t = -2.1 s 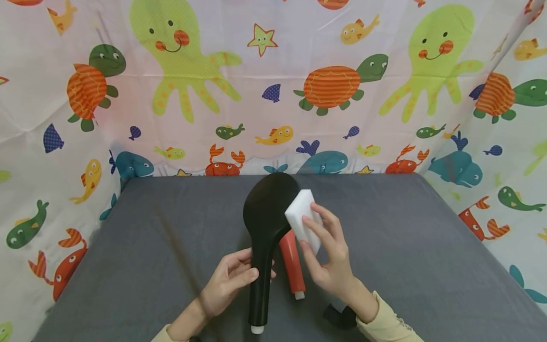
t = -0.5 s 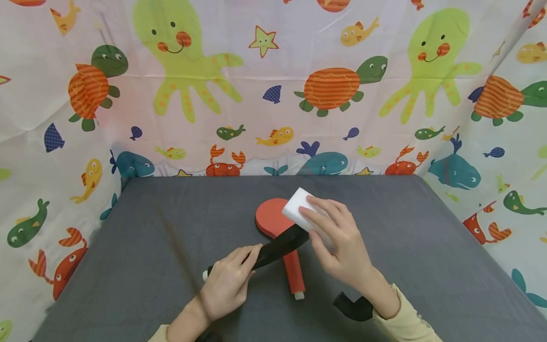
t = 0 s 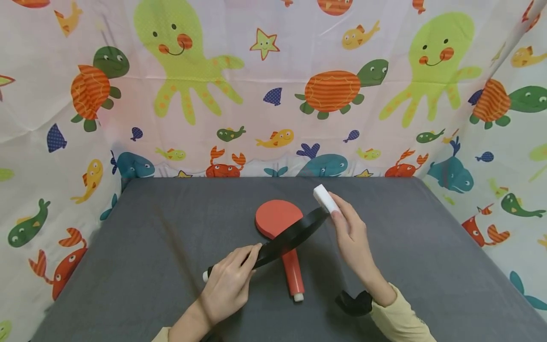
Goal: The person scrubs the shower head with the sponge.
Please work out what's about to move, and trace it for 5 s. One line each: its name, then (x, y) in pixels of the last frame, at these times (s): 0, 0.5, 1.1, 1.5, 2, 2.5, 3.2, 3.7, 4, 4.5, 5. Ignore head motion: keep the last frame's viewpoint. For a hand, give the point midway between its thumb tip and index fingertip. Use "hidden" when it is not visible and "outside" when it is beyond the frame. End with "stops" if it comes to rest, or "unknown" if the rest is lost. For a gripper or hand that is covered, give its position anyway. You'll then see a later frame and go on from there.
black shower head: (279, 245) (291, 232) (262, 250) (266, 245) (280, 234) (276, 237) (278, 258) (268, 245) (278, 259) (269, 246) (258, 223)
white sponge: (327, 201) (306, 214) (277, 231) (307, 204) (326, 237) (304, 234) (276, 209) (285, 228) (275, 216) (295, 219) (266, 256)
left hand: (260, 256) (257, 257) (256, 253) (255, 249) (265, 256) (273, 261) (282, 278) (274, 265) (281, 276) (273, 263) (263, 256)

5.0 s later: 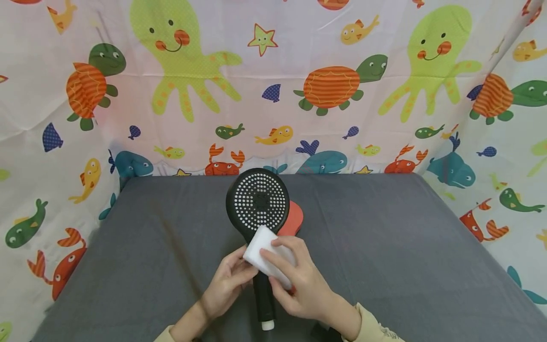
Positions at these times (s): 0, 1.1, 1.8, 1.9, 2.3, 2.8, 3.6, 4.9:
black shower head: (258, 220) (232, 219) (249, 231) (244, 228) (245, 225) (250, 233) (229, 221) (234, 219)
white sponge: (267, 254) (254, 291) (280, 234) (270, 254) (268, 275) (278, 248) (252, 304) (251, 296)
left hand: (263, 254) (242, 233) (257, 251) (254, 247) (252, 245) (257, 248) (245, 235) (247, 238)
right hand: (270, 264) (263, 297) (281, 235) (273, 250) (271, 269) (278, 248) (258, 314) (259, 301)

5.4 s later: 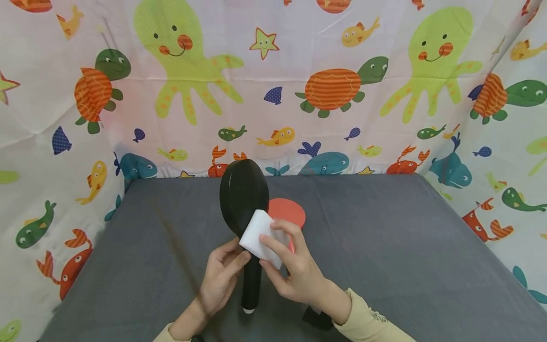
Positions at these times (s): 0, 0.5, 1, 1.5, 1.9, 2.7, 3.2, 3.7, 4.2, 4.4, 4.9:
black shower head: (244, 211) (230, 219) (245, 216) (229, 219) (247, 226) (236, 220) (253, 231) (218, 215) (223, 219) (229, 219) (238, 229)
white sponge: (263, 237) (250, 293) (265, 234) (262, 278) (277, 230) (266, 278) (285, 228) (260, 269) (241, 300) (252, 294) (285, 258)
left hand: (255, 244) (244, 231) (257, 244) (240, 233) (255, 249) (246, 243) (261, 253) (232, 231) (235, 235) (240, 239) (241, 238)
right hand: (263, 252) (258, 300) (265, 250) (263, 271) (279, 227) (265, 270) (286, 226) (260, 277) (249, 309) (259, 304) (285, 260)

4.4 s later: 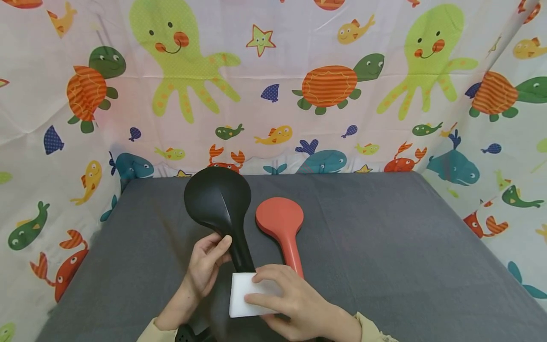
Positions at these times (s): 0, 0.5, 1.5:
black shower head: (226, 219) (235, 228) (228, 237)
white sponge: (250, 294) (283, 256) (320, 260)
right hand: (256, 303) (283, 259) (319, 258)

